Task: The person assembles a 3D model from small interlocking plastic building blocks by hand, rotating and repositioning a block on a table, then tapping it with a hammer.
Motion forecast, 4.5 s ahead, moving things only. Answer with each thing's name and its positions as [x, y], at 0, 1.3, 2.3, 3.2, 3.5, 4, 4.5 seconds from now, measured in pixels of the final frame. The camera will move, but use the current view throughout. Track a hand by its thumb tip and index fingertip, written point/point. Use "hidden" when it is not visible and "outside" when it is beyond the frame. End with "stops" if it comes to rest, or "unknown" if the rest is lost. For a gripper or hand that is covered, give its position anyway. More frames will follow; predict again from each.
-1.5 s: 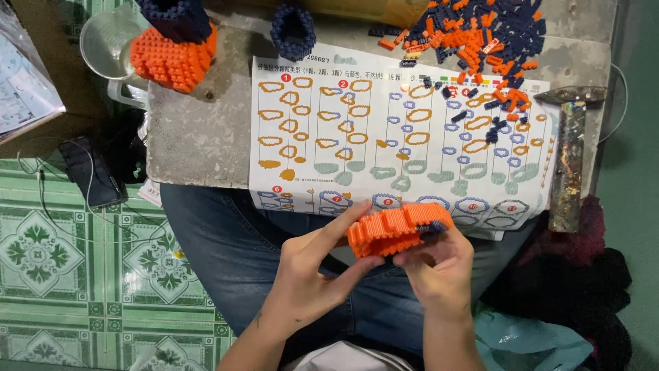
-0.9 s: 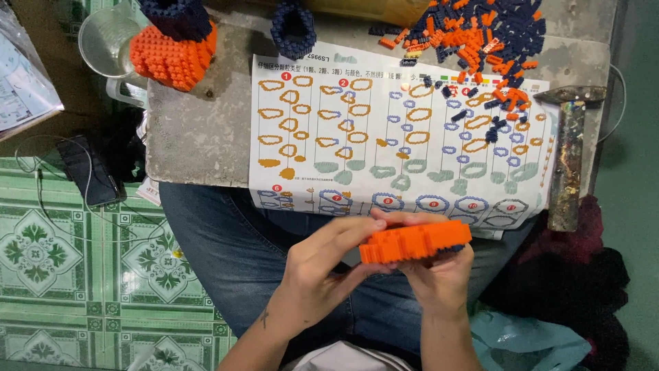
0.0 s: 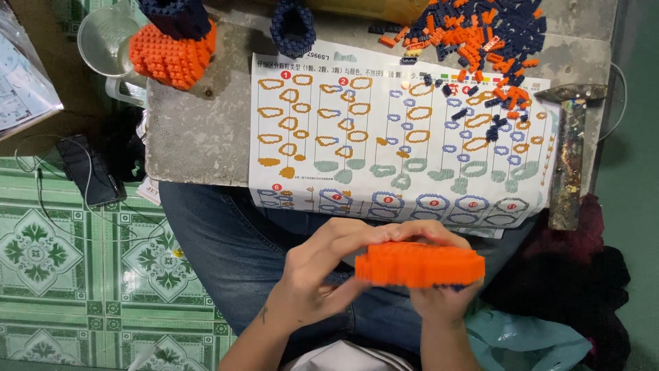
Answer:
orange and navy block ring: [420, 269] [411, 283] [387, 231] [372, 212] [333, 146] [327, 138] [326, 134]
orange block dome: [417, 250] [410, 259] [359, 239] [348, 227] [316, 157] [315, 149] [314, 142]
worn metal hammer: [567, 147] [567, 147] [567, 147] [567, 147] [579, 146] [622, 147] [375, 182]
left hand: [379, 279]/[381, 235] [373, 272]/[377, 245] [380, 281]/[368, 234] [364, 248]/[356, 236] [338, 181]/[328, 169] [336, 171]/[327, 155] [330, 170]/[327, 151]
right hand: [395, 277]/[408, 235] [381, 271]/[400, 237] [422, 247]/[382, 203] [427, 249]/[495, 193] [556, 177]/[597, 151] [608, 195]/[641, 154] [409, 231]/[392, 195]

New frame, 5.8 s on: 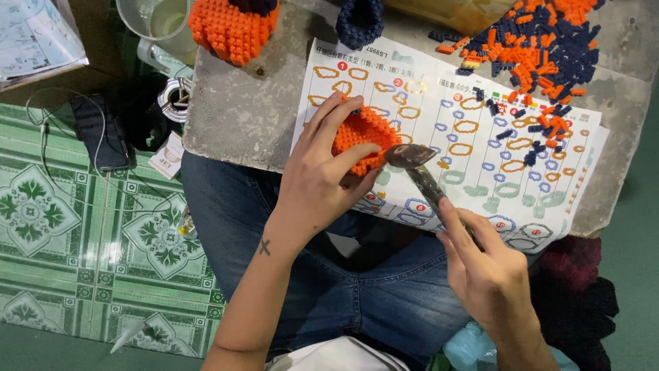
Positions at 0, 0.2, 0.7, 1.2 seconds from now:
orange and navy block ring: [373, 134] [373, 134] [375, 131] [403, 216]
orange block dome: [358, 141] [359, 140] [361, 138] [392, 229]
worn metal hammer: [427, 185] [440, 187] [485, 189] [614, 179]
left hand: [377, 169]/[374, 149] [378, 168]/[376, 149] [374, 171]/[376, 149] [385, 251]/[393, 212]
right hand: [450, 237]/[445, 199] [450, 237]/[455, 204] [485, 233]/[502, 204] [583, 226]/[621, 191]

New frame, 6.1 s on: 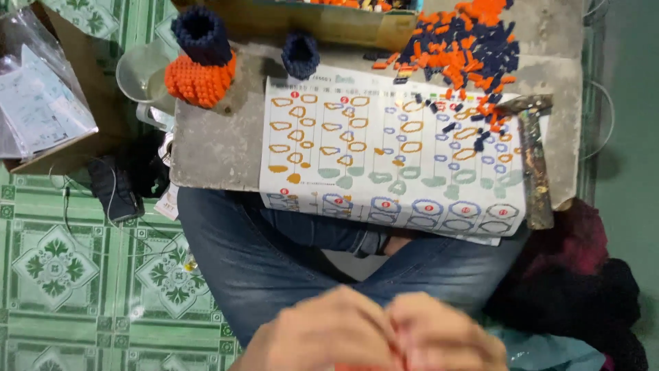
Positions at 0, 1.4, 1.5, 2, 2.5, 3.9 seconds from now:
orange and navy block ring: hidden [381, 277] [383, 274] [378, 280] [383, 288] [366, 253]
orange block dome: hidden [378, 288] [380, 287] [378, 292] [383, 299] [362, 235]
left hand: outside [368, 302]/[370, 271] [360, 295]/[364, 270] [371, 320]/[365, 280] [380, 325]/[375, 290] [355, 239]/[361, 222]
right hand: outside/[430, 360] [367, 301]/[397, 262] [369, 304]/[403, 261] [375, 303]/[394, 276] [383, 306]/[398, 280] [338, 266]/[368, 235]

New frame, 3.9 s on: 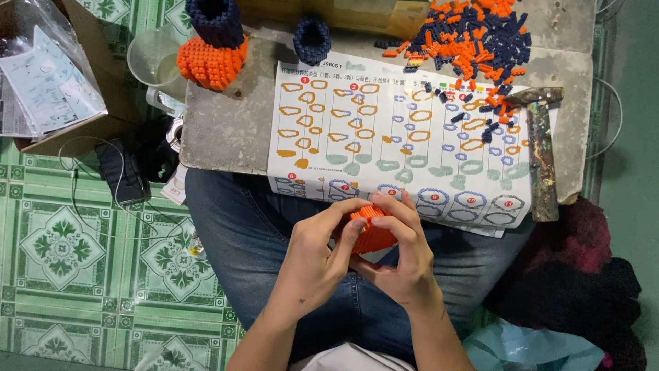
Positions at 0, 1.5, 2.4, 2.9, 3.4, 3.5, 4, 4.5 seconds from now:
orange and navy block ring: [373, 237] [367, 257] [375, 263] [375, 258] [382, 266] [382, 266] [372, 260] [363, 250]
orange block dome: [369, 220] [416, 163] stops
left hand: [362, 223]/[369, 206] [355, 265]/[359, 252] [339, 263]/[344, 248] [346, 267]/[345, 251] [360, 262]/[361, 237] [367, 264]/[369, 235] [364, 256]/[361, 234] [349, 228]/[353, 215]
right hand: [343, 250]/[375, 220] [385, 284]/[394, 224] [393, 278]/[408, 244] [384, 282]/[412, 241] [394, 273]/[405, 261] [396, 277]/[401, 259] [388, 276]/[395, 252] [375, 297]/[384, 240]

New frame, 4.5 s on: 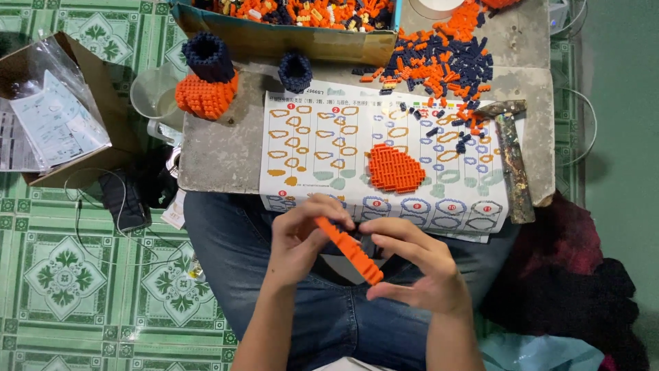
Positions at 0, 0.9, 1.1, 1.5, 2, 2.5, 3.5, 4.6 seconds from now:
orange and navy block ring: [350, 250] [489, 211] [464, 215] [411, 200] [394, 192] [447, 193] [409, 208] [397, 205]
orange block dome: [394, 168] [407, 180] [399, 195] [384, 185] [373, 180] [373, 182] [383, 197] [379, 201]
left hand: [336, 231]/[339, 218] [412, 212]/[418, 159] [386, 220]/[412, 174] [366, 206]/[387, 161] [354, 193]/[372, 156] [342, 172]/[367, 155] [363, 205]/[390, 179] [382, 228]/[389, 176]
right hand: [364, 295]/[369, 240] [457, 232]/[524, 181] [432, 241]/[494, 179] [383, 230]/[438, 165] [382, 219]/[413, 158] [436, 226]/[463, 158] [417, 246]/[406, 175] [399, 240]/[408, 187]

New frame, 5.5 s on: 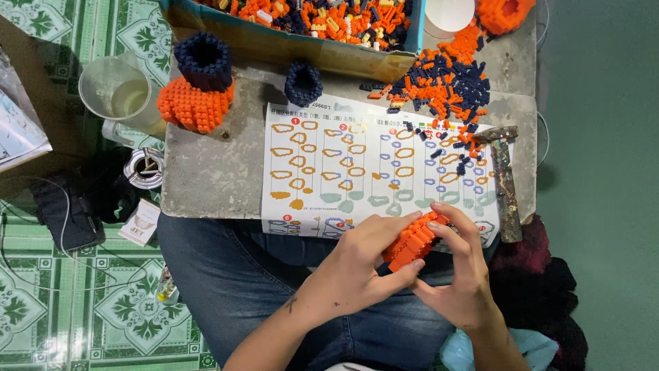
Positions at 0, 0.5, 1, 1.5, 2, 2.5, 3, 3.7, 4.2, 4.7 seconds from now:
orange and navy block ring: [418, 242] [420, 244] [419, 245] [422, 250] [430, 270] [436, 275] [426, 275] [430, 282] [426, 289] [429, 289]
orange block dome: [403, 240] [405, 241] [404, 243] [408, 247] [423, 260] [431, 263] [426, 265] [430, 268] [426, 271] [417, 264]
left hand: [415, 267]/[419, 217] [414, 270]/[421, 220] [423, 267]/[419, 222] [420, 272]/[423, 226] [411, 286]/[435, 246] [426, 281]/[430, 250] [421, 280]/[426, 252] [411, 286]/[419, 267] [403, 290]/[404, 276] [424, 315]/[426, 294]
right hand: [404, 271]/[431, 223] [406, 269]/[428, 227] [404, 271]/[429, 226] [411, 269]/[430, 236] [433, 280]/[438, 260] [429, 289]/[448, 269] [428, 282]/[438, 273] [424, 298]/[448, 281] [423, 311]/[454, 281] [425, 298]/[444, 289]

